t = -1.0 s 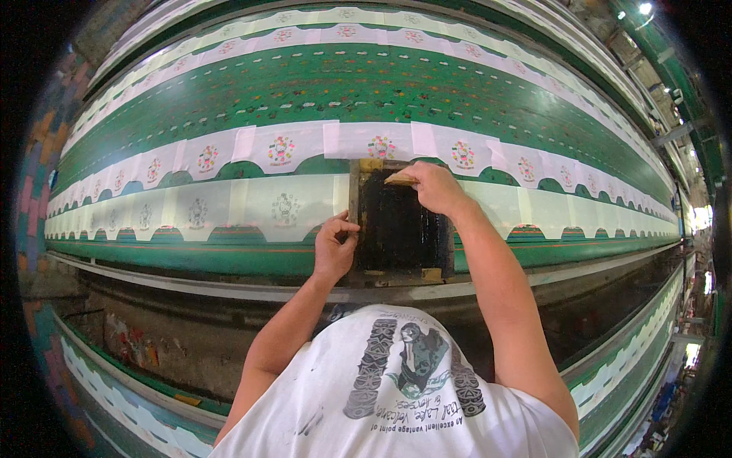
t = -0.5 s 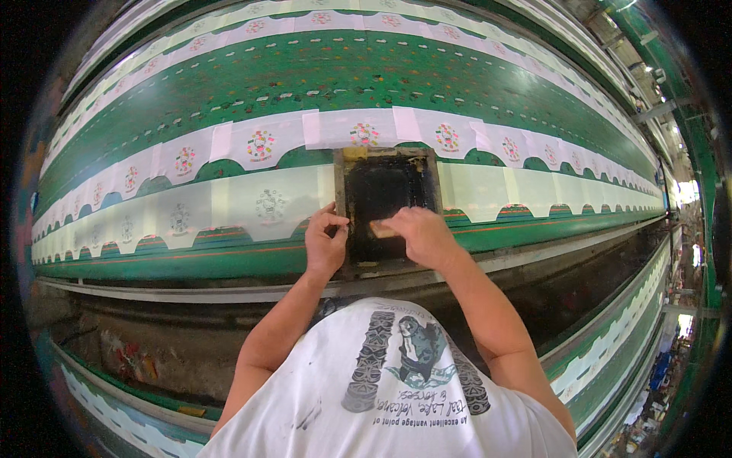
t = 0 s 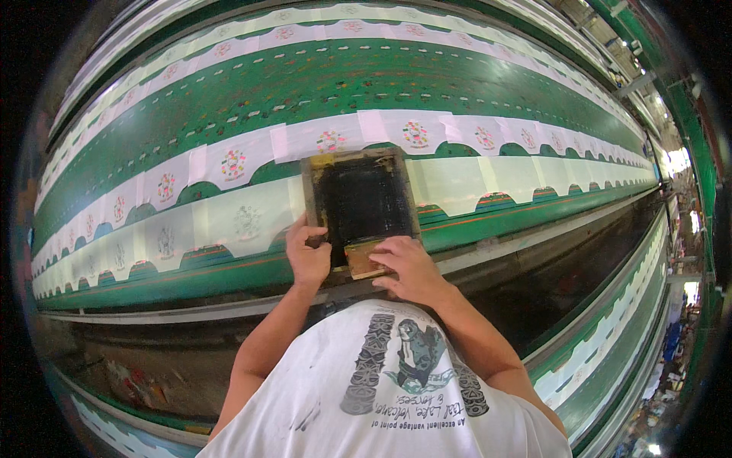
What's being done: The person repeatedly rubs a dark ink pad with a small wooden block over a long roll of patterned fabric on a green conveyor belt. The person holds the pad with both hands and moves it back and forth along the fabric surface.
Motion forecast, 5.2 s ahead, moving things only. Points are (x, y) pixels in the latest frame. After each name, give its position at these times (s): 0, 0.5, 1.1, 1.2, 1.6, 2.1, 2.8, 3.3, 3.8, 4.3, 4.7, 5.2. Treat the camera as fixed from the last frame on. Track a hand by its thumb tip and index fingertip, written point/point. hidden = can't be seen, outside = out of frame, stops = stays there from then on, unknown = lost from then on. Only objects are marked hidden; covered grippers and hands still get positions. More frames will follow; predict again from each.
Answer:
wooden printing screen frame with black ink: (361, 212) (435, 196) (448, 193) (449, 193) (450, 196) (451, 199) (459, 194) (508, 187) stops
small wooden squeegee block: (368, 259) (443, 240) (467, 235) (466, 233) (456, 184) (456, 195) (468, 235) (515, 224) (531, 220) (523, 190) (514, 159) (527, 209)
left hand: (323, 244)/(322, 230) (396, 225)/(399, 218) (415, 220)/(416, 214) (415, 220)/(415, 215) (410, 211)/(409, 207) (414, 213)/(413, 208) (420, 222)/(423, 210) (477, 211)/(482, 203) (490, 209)/(492, 203) (481, 200)/(481, 196) (485, 201)/(486, 196) (485, 202)/(487, 196)
right hand: (383, 276)/(377, 253) (469, 240)/(472, 225) (472, 250)/(466, 235) (473, 245)/(463, 234) (466, 187)/(455, 182) (469, 201)/(451, 192) (493, 233)/(494, 217) (536, 227)/(537, 212) (536, 234)/(535, 221) (530, 190)/(523, 188) (522, 165)/(510, 158) (535, 214)/(524, 207)

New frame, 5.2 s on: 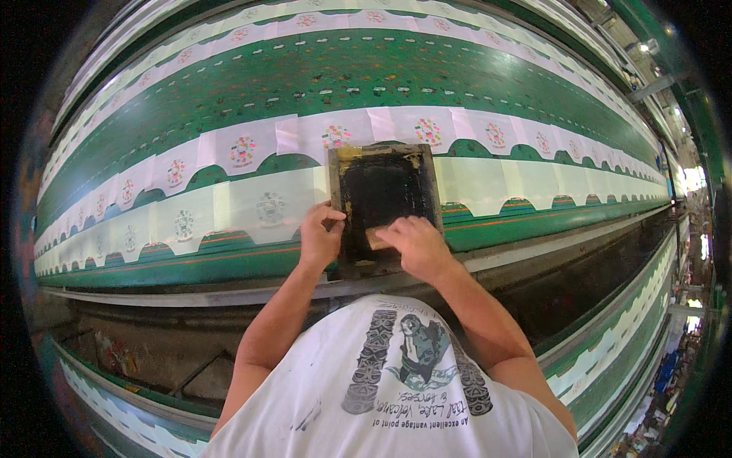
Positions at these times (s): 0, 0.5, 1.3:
wooden printing screen frame with black ink: (384, 208) (385, 207) (484, 198)
small wooden squeegee block: (387, 237) (392, 255) (487, 240)
left hand: (340, 223)/(340, 215) (343, 235)/(344, 223) (443, 221)/(446, 215)
right hand: (401, 245)/(382, 234) (420, 257)/(422, 239) (518, 245)/(518, 234)

